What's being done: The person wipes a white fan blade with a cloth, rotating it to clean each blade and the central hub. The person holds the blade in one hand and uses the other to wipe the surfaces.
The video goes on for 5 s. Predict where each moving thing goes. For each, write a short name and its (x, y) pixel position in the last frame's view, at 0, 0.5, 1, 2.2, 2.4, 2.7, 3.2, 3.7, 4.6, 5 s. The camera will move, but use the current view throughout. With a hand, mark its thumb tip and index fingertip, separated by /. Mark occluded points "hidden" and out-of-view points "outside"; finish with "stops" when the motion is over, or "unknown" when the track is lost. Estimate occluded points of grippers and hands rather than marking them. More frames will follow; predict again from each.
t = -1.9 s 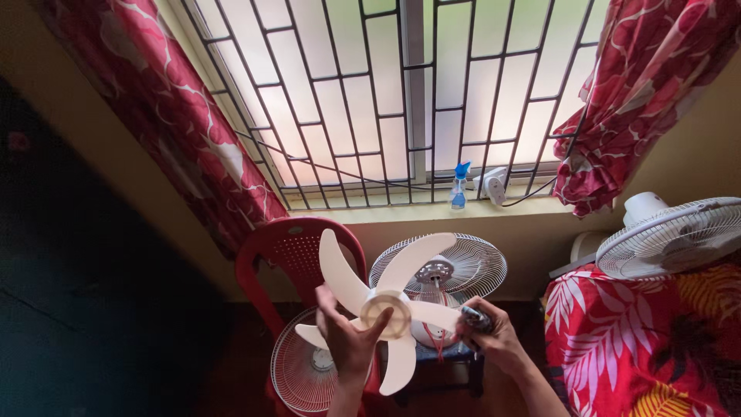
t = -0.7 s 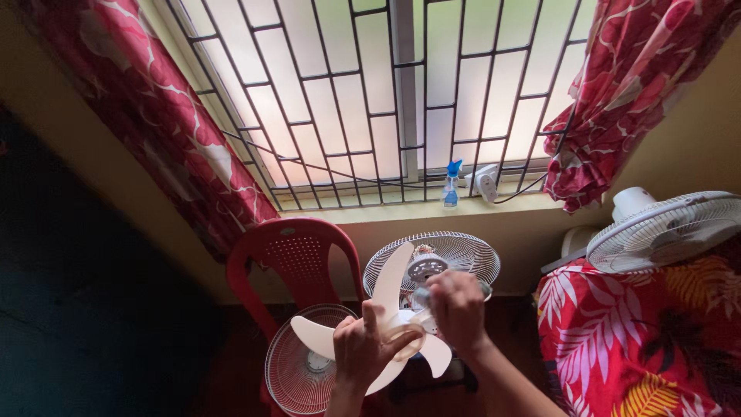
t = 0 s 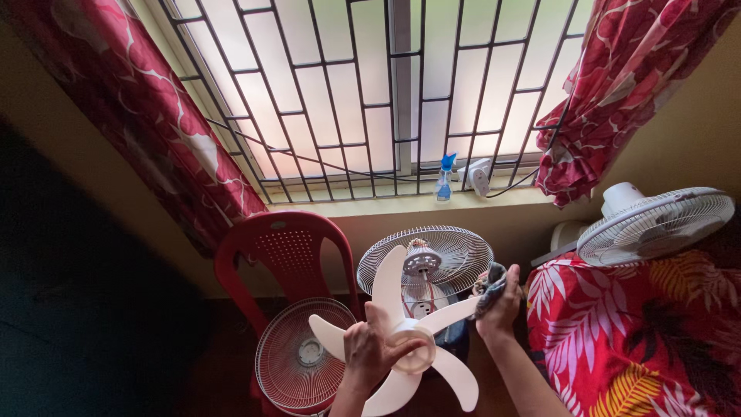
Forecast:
white five-blade fan rotor: (409, 345) (395, 325) (410, 326) (402, 330) (397, 323) (397, 315) (388, 315) (384, 315) (397, 323) (383, 312)
blue-grey patterned cloth: (491, 288) (486, 280) (457, 296) (464, 288) (409, 339) (400, 333) (453, 282) (459, 317) (446, 305) (466, 282)
left hand: (423, 346)/(373, 310) (403, 321)/(356, 306) (417, 328)/(350, 302) (422, 334)/(383, 306) (408, 324)/(387, 305) (394, 320)/(382, 306) (403, 323)/(369, 300) (395, 316)/(325, 279) (435, 333)/(391, 323) (393, 313)/(352, 325)
right hand: (517, 268)/(490, 273) (520, 261)/(492, 257) (457, 286)/(454, 280) (461, 300)/(462, 270) (418, 334)/(410, 315) (410, 338)/(401, 322) (453, 298)/(454, 273) (442, 323)/(446, 307) (414, 315)/(420, 306) (467, 284)/(479, 271)

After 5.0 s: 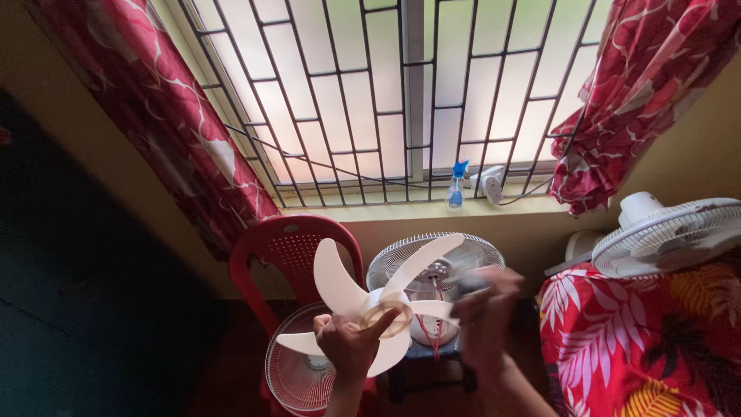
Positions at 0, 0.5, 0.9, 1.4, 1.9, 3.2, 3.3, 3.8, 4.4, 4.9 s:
white five-blade fan rotor: (386, 313) (385, 313) (387, 314) (388, 312) (393, 314) (406, 332) (402, 330) (398, 302) (387, 318) (387, 327)
blue-grey patterned cloth: (469, 286) (418, 307) (421, 302) (419, 309) (424, 317) (486, 265) (497, 267) (436, 298) (394, 326) (404, 315)
left hand: (396, 314)/(355, 325) (409, 315)/(378, 314) (410, 313)/(370, 315) (411, 314)/(371, 316) (410, 321)/(376, 311) (411, 336)/(375, 332) (407, 335)/(366, 336) (371, 319)/(379, 314) (369, 338)/(387, 334) (366, 351)/(379, 354)
right hand: (470, 288)/(482, 275) (409, 315)/(418, 291) (419, 309)/(426, 297) (422, 313)/(427, 299) (419, 321)/(423, 310) (481, 269)/(486, 247) (488, 262)/(498, 251) (439, 314)/(436, 284) (401, 344)/(394, 323) (406, 340)/(399, 317)

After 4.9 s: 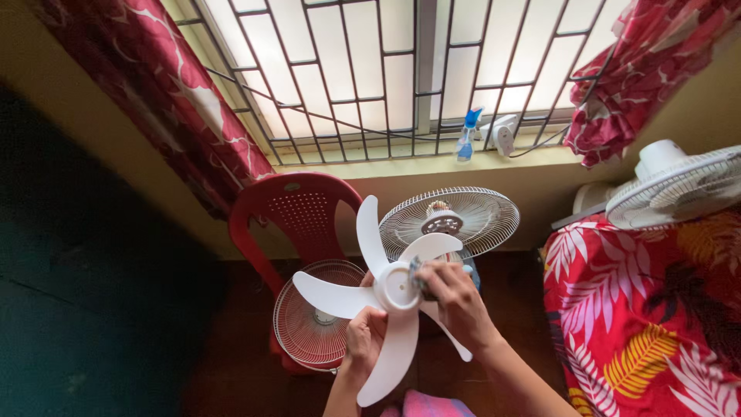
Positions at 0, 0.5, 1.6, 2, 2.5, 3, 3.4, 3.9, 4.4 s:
white five-blade fan rotor: (399, 286) (394, 295) (414, 271) (422, 263) (420, 260) (416, 265) (418, 259) (411, 257) (411, 258)
blue-grey patterned cloth: (421, 276) (401, 288) (419, 259) (425, 263) (421, 297) (413, 299) (416, 295) (426, 292) (461, 298)
left hand: (378, 311)/(392, 313) (383, 316)/(405, 314) (408, 292)/(421, 284) (412, 292)/(425, 281) (379, 259)/(407, 250) (375, 262)/(413, 257) (368, 263)/(406, 253) (361, 264)/(401, 252) (363, 267)/(396, 257)
right hand: (424, 300)/(417, 278) (411, 310)/(397, 292) (421, 291)/(412, 270) (424, 293)/(415, 262) (431, 310)/(424, 296) (424, 310)/(412, 291) (430, 311)/(415, 293) (432, 307)/(425, 283) (420, 311)/(411, 285)

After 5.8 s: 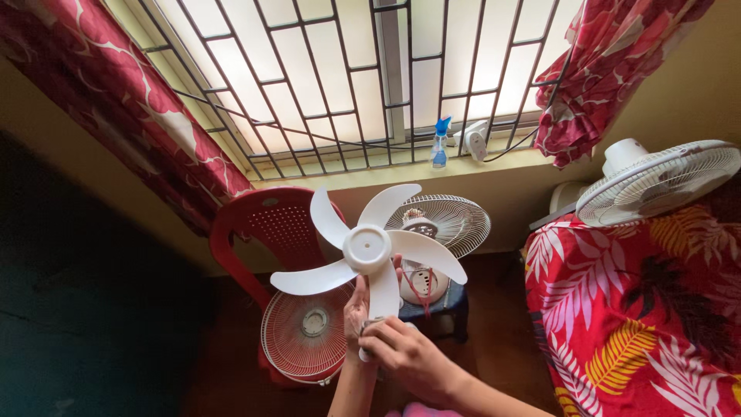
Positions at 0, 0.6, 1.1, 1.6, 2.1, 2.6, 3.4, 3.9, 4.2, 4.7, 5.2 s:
white five-blade fan rotor: (368, 248) (386, 257) (371, 257) (362, 256) (363, 264) (371, 265) (363, 277) (350, 283) (382, 298) (380, 304) (387, 304)
blue-grey patterned cloth: (370, 336) (415, 258) (406, 280) (448, 241) (412, 286) (412, 270) (440, 298) (467, 276) (384, 280) (396, 279) (402, 274)
left hand: (357, 278)/(383, 256) (398, 301)/(400, 277) (389, 296)/(388, 275) (381, 295)/(392, 291) (367, 297)/(379, 279) (365, 300)/(379, 286) (387, 291)/(346, 262) (377, 287)/(300, 267) (407, 306)/(351, 261) (406, 310)/(341, 270) (413, 312)/(356, 270)
right hand: (369, 354)/(366, 343) (420, 278)/(416, 245) (415, 290)/(409, 258) (469, 223)/(463, 209) (414, 295)/(411, 269) (401, 259)/(409, 253) (425, 304)/(427, 290) (456, 280)/(457, 261) (377, 285)/(383, 266) (388, 261)/(397, 256) (389, 265)/(411, 265)

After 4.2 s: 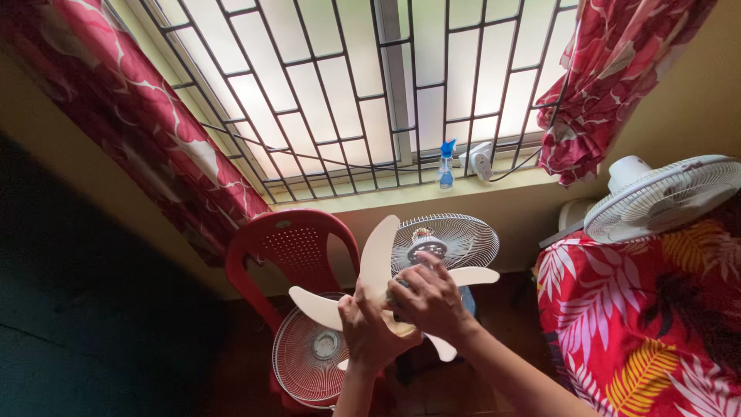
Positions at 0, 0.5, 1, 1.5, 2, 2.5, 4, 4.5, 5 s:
blue-grey patterned cloth: (396, 294) (407, 294) (413, 288) (429, 283) (481, 267) (469, 275) (450, 255) (422, 263) hidden
left hand: (418, 322)/(364, 276) (416, 326)/(354, 284) (424, 327)/(369, 285) (427, 324)/(370, 286) (430, 336)/(361, 285) (415, 335)/(343, 279) (416, 311)/(350, 267) (434, 316)/(362, 265) (418, 320)/(351, 269)
right hand: (389, 299)/(394, 281) (400, 276)/(408, 271) (400, 280)/(421, 281) (427, 262)/(436, 269) (505, 222)/(490, 245) (456, 266)/(477, 269) (448, 235)/(454, 228) (422, 254)/(427, 259) (408, 275)/(413, 279)

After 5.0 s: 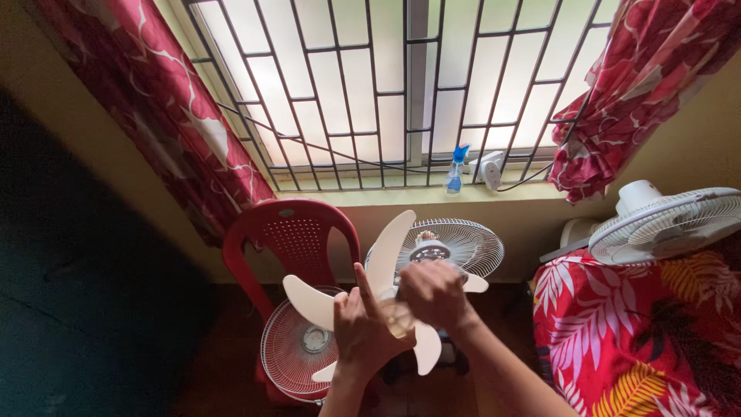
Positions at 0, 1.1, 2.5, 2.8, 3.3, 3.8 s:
white five-blade fan rotor: (395, 314) (390, 308) (384, 309) (392, 321) (396, 325) (404, 331)
blue-grey patterned cloth: hidden (469, 271) (392, 293) (406, 290) (410, 289) (455, 282)
left hand: (415, 323)/(353, 266) (415, 323)/(344, 262) (414, 318)/(359, 300) (416, 324)/(365, 302) (415, 330)/(368, 306) (422, 335)/(377, 307)
right hand: (409, 277)/(414, 282) (482, 247)/(471, 261) (382, 290)/(395, 280) (398, 286)/(412, 272) (414, 278)/(419, 282) (452, 269)/(455, 267)

